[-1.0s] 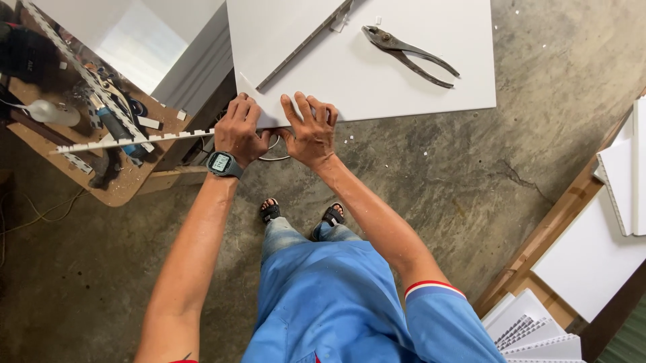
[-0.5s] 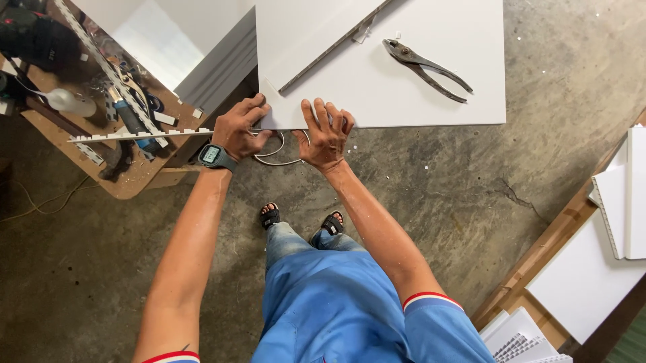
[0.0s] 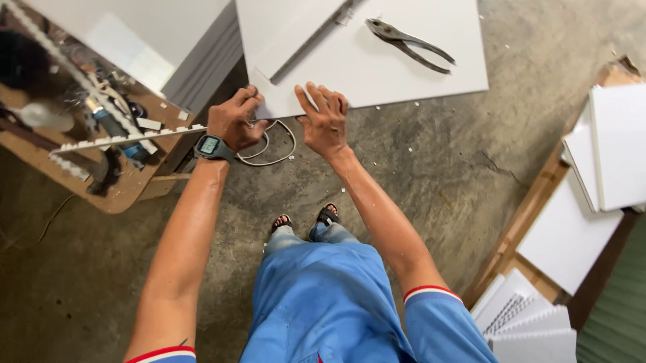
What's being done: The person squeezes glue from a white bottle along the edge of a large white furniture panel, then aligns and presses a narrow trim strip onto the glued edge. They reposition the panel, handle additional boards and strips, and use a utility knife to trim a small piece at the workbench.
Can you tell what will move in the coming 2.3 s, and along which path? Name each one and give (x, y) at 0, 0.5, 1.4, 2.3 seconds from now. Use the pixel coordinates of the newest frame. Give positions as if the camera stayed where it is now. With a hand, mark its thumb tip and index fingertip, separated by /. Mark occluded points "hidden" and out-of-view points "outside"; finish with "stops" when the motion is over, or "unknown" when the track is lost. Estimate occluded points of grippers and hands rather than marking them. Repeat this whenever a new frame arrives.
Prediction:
left hand: (267, 123)/(262, 97) (273, 120)/(267, 99) (250, 64)/(241, 68) (247, 112)/(263, 105)
right hand: (300, 115)/(303, 85) (364, 104)/(360, 90) (401, 45)/(387, 34) (323, 113)/(321, 78)

